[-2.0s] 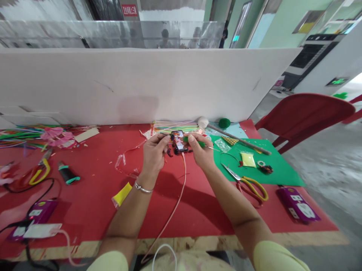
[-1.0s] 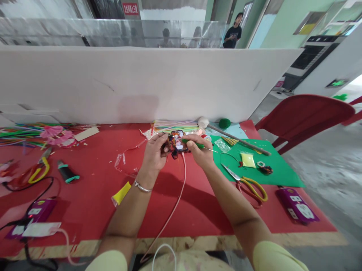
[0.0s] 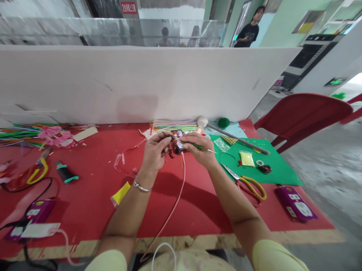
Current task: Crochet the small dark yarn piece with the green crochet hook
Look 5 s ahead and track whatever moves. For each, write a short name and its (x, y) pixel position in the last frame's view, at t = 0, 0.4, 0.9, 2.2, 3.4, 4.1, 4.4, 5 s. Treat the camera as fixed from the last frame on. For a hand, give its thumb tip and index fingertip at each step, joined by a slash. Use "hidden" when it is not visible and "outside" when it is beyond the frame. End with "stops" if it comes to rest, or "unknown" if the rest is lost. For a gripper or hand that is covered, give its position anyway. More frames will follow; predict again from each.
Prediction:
green crochet hook: (196, 145) (196, 146) (196, 139) (197, 139) (203, 150) (197, 143) (194, 148) (194, 140)
small dark yarn piece: (174, 146) (174, 147) (175, 147) (174, 148) (171, 153) (176, 148) (170, 143) (175, 146)
left hand: (173, 138)/(170, 136) (176, 140)/(172, 133) (176, 140)/(172, 134) (172, 138)/(170, 141) (175, 146)/(173, 145) (178, 143)/(175, 135) (175, 141)/(171, 134) (174, 138)/(169, 132)
right hand: (181, 146)/(180, 139) (182, 145)/(179, 139) (190, 138)/(184, 136) (192, 138)/(185, 135) (191, 155)/(188, 149) (189, 139)/(183, 138) (183, 141)/(179, 138) (190, 135)/(183, 135)

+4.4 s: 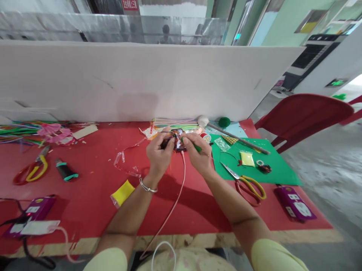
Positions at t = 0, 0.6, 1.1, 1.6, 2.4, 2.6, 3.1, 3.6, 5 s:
green crochet hook: (195, 147) (196, 139) (199, 141) (201, 146) (195, 147) (194, 146) (200, 140) (201, 140) (188, 129)
small dark yarn piece: (171, 142) (176, 144) (169, 148) (170, 150) (175, 143) (177, 148) (179, 151) (180, 153) (177, 144)
left hand: (176, 139)/(172, 132) (175, 137)/(170, 130) (172, 139)/(170, 134) (171, 142)/(171, 135) (177, 140)/(171, 127) (179, 141)/(175, 131) (182, 148)/(181, 137) (180, 150)/(181, 139) (175, 133)/(171, 137)
right hand: (184, 140)/(181, 137) (192, 134)/(184, 134) (190, 141)/(185, 136) (187, 149)/(184, 141) (182, 141)/(179, 139) (186, 141)/(182, 137) (197, 135)/(190, 138) (197, 136)/(191, 139) (180, 142)/(179, 141)

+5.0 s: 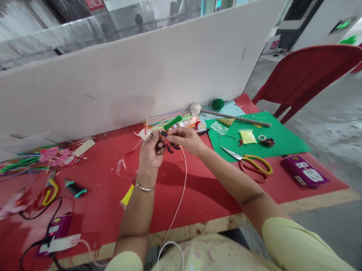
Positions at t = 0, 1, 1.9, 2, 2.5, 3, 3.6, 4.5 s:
green crochet hook: (172, 123) (175, 124) (177, 125) stops

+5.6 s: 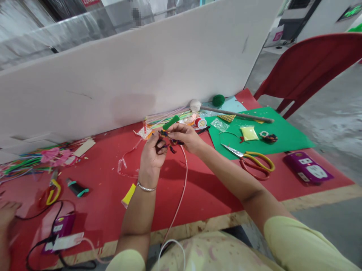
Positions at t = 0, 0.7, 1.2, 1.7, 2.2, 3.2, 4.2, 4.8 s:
green crochet hook: (171, 123) (169, 124) (169, 123) (171, 124) (172, 125) (185, 131) (187, 135) (187, 136)
small dark yarn piece: (167, 140) (169, 142) (168, 142) (168, 143) (168, 143) (171, 143) (165, 143) (171, 150)
left hand: (159, 130)/(158, 133) (161, 132)/(160, 134) (161, 131)/(161, 135) (163, 129)/(162, 134) (162, 129)/(161, 134) (165, 133)/(164, 135) (167, 140)/(161, 126) (169, 150)/(170, 136)
right hand: (168, 135)/(168, 131) (171, 137)/(173, 132) (170, 137)/(171, 135) (168, 137)/(172, 135) (168, 137)/(171, 135) (172, 133)/(174, 139) (172, 131)/(171, 141) (178, 139)/(177, 146)

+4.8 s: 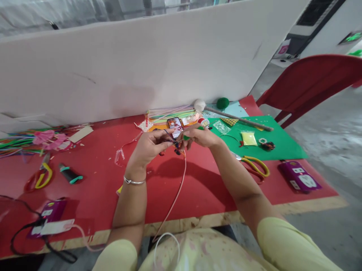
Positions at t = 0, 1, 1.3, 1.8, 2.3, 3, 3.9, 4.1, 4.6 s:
green crochet hook: (193, 132) (195, 133) (196, 132) (187, 150) (195, 184) (231, 208) (193, 173) (201, 164) (229, 150)
small dark yarn piece: (176, 145) (176, 144) (173, 141) (166, 133) (164, 171) (182, 202) (157, 178) (160, 172) (170, 165)
left hand: (173, 145)/(175, 131) (176, 146)/(176, 132) (173, 142)/(174, 130) (170, 136)/(166, 127) (164, 174)/(171, 155) (190, 193)/(187, 167) (158, 173)/(161, 151) (160, 167)/(165, 147) (173, 157)/(177, 146)
right hand: (184, 135)/(181, 142) (189, 134)/(188, 141) (186, 132)/(181, 140) (170, 143)/(169, 143) (170, 179)/(169, 172) (211, 205)/(187, 189) (168, 180)/(163, 161) (174, 166)/(168, 156) (197, 159)/(187, 153)

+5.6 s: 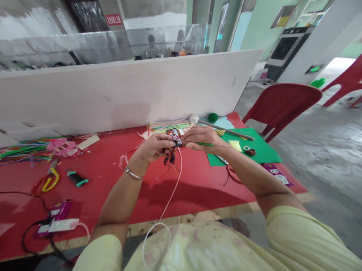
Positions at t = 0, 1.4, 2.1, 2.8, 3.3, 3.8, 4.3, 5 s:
green crochet hook: (205, 144) (199, 141) (197, 143) (204, 135) (191, 147) (195, 133) (198, 142) (199, 156)
small dark yarn piece: (171, 153) (175, 147) (171, 152) (170, 154) (173, 139) (176, 155) (178, 148) (178, 150)
left hand: (176, 145)/(174, 144) (178, 140)/(177, 138) (171, 146)/(173, 138) (173, 148)/(176, 143) (178, 138)/(174, 128) (180, 149)/(181, 145) (179, 147)/(180, 141) (179, 150)/(180, 146)
right hand: (186, 148)/(182, 146) (187, 131)/(183, 144) (183, 145)/(179, 143) (188, 141)/(185, 145) (181, 136)/(180, 143) (182, 133)/(185, 143) (181, 143)/(189, 149) (182, 150)/(185, 149)

